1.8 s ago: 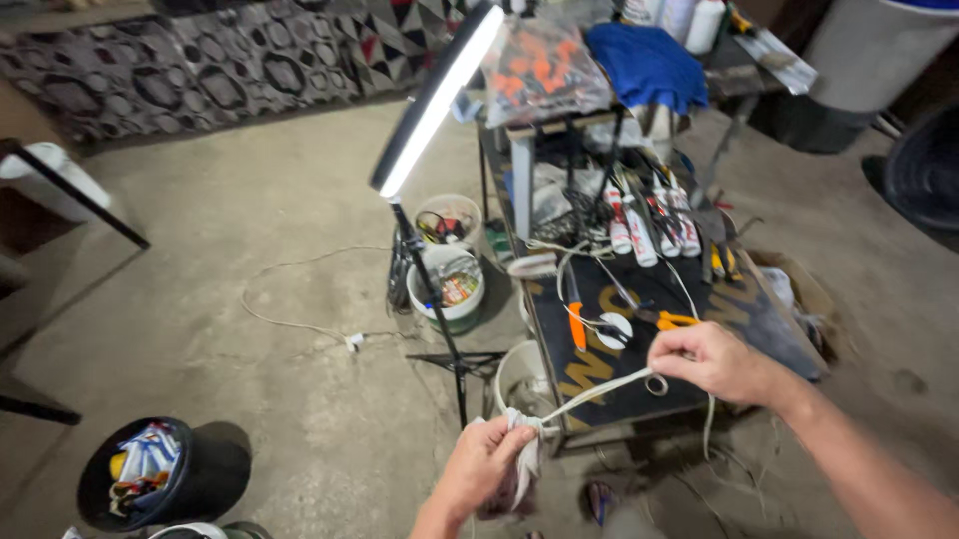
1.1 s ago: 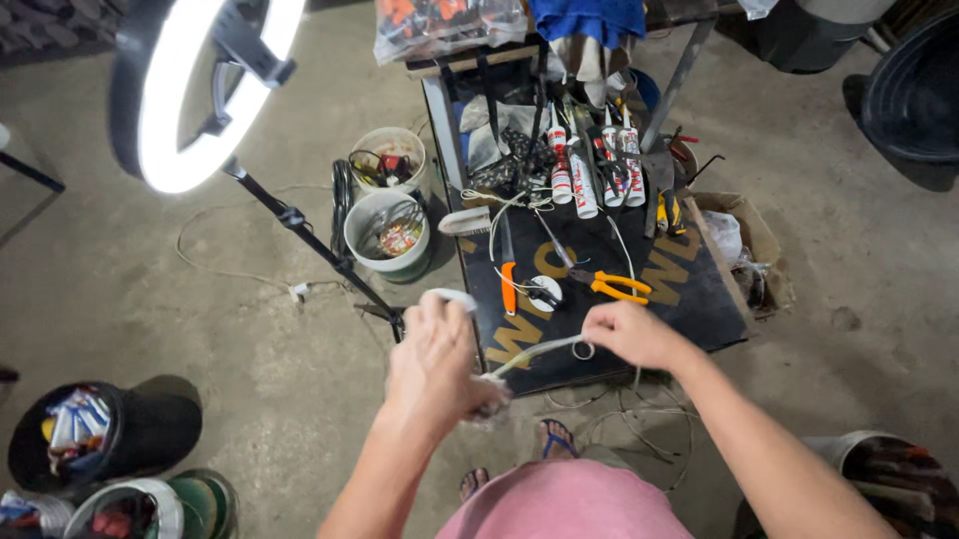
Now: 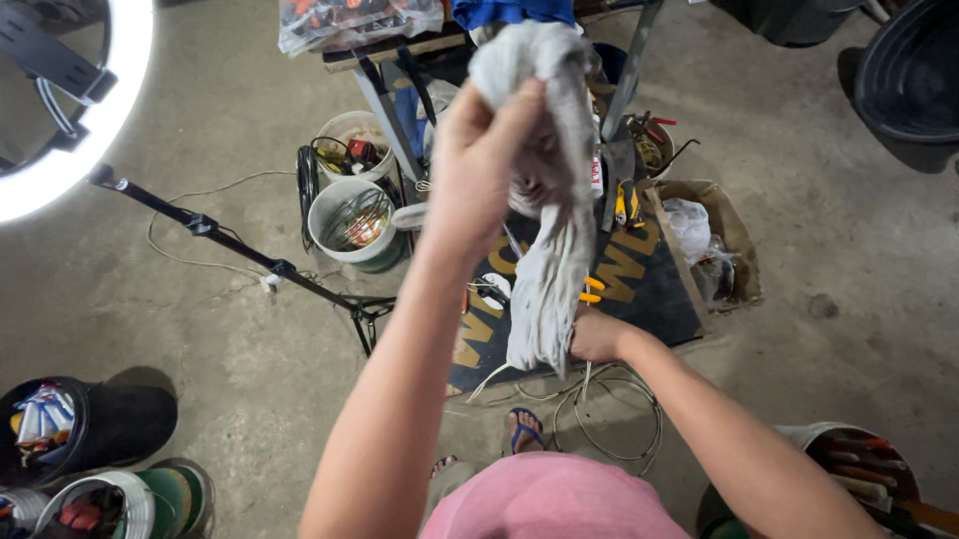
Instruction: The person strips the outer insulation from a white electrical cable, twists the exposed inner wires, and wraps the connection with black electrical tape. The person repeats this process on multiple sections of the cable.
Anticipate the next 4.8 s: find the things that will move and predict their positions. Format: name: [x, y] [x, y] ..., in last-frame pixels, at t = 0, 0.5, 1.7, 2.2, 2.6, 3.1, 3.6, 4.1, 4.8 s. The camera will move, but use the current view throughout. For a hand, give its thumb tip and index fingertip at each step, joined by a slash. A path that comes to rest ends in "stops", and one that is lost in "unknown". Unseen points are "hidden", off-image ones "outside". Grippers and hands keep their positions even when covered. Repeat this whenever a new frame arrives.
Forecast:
white electrical cable: [584, 377] [531, 355] [450, 309] [440, 324] [490, 325] [497, 330] [500, 332] [507, 331] [470, 321]
gray cloth rag: [551, 195] [603, 113] [535, 262] stops
black electrical tape roll: [535, 350] [535, 350] [535, 350] [510, 349] [509, 356] [510, 346] [510, 352] [510, 353] [530, 365]
left hand: [536, 91]/[543, 80] [599, 37]/[600, 40] [418, 342]/[428, 347] [421, 352]/[430, 356] [472, 346]/[479, 350] [498, 352]/[500, 345] [494, 355]/[496, 355] [502, 355]/[502, 363] [464, 346]/[474, 355]
right hand: [547, 343]/[527, 331] [547, 347]/[552, 352] [547, 383]/[550, 380] [517, 363]/[517, 353] [525, 378]/[520, 373] [523, 367]/[524, 359] [525, 371]/[527, 362] [519, 369]/[530, 365] [517, 362]/[514, 359]

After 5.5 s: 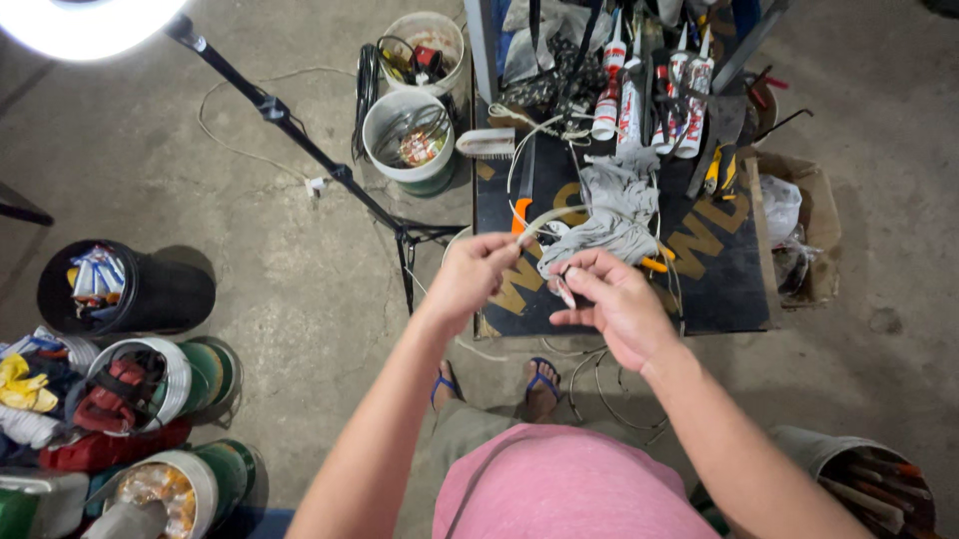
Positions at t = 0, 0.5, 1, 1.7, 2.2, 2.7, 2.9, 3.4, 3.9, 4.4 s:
white electrical cable: [539, 223] [549, 291] [564, 301] [580, 310] [587, 326] [586, 340] [564, 330] [570, 309] [584, 302] [579, 299]
black electrical tape roll: [565, 287] [554, 332] [555, 337] [557, 344] [538, 353] [546, 319] [546, 308] [584, 335] [578, 351] [569, 330]
left hand: [518, 249]/[531, 246] [534, 312]/[544, 304] [546, 326]/[552, 315] [555, 330]/[561, 328] [566, 334]/[556, 334] [565, 346]/[540, 324] [553, 333]/[524, 311] [563, 326]/[564, 326] stops
right hand: [574, 275]/[567, 272] [556, 317]/[548, 316] [562, 320]/[556, 322] [570, 328]/[558, 313] [591, 298]/[603, 289] [550, 293]/[547, 277] [557, 301]/[553, 278] [589, 322]/[589, 329] [577, 327]/[571, 328] [573, 330]/[566, 326]

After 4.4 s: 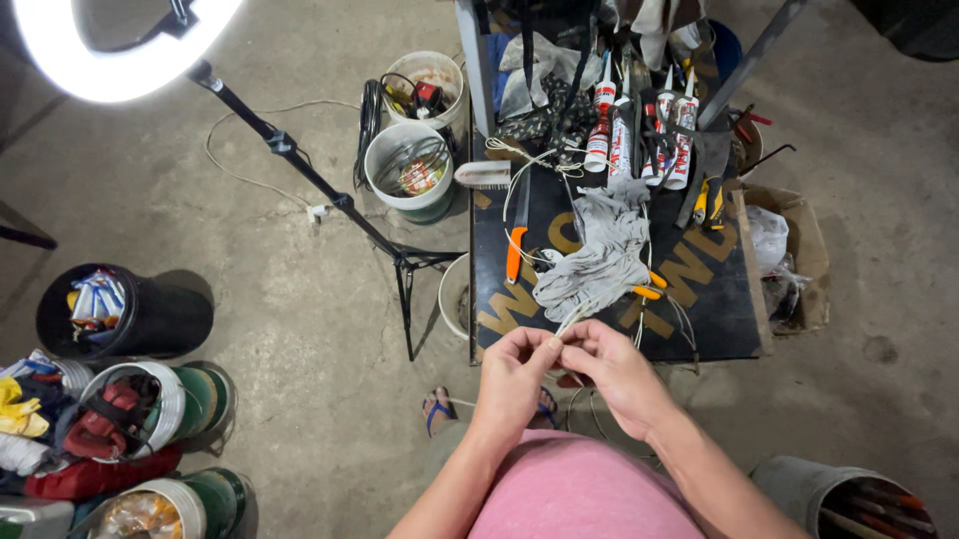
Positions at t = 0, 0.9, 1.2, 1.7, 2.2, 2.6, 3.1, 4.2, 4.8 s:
white electrical cable: [571, 319] [582, 340] [581, 373] [560, 314] [567, 315] [560, 309] [537, 282] [572, 364] [567, 324]
black electrical tape roll: [561, 350] [547, 317] [545, 323] [562, 342] [573, 350] [581, 356] [591, 363] [572, 266] [621, 214]
left hand: [558, 342]/[561, 346] [561, 364]/[558, 344] [550, 352]/[532, 342] [545, 339]/[549, 338] [549, 333]/[550, 341] [545, 329]/[553, 343] [535, 300]/[523, 302] [551, 336]/[560, 339] [543, 315]/[561, 329]
right hand: [565, 350]/[558, 347] [543, 308]/[541, 307] [541, 304]/[535, 291] [566, 331]/[573, 346] [554, 338]/[544, 348] [553, 346]/[549, 351] [585, 337]/[561, 343] [541, 271]/[578, 241] [587, 211]/[625, 201]

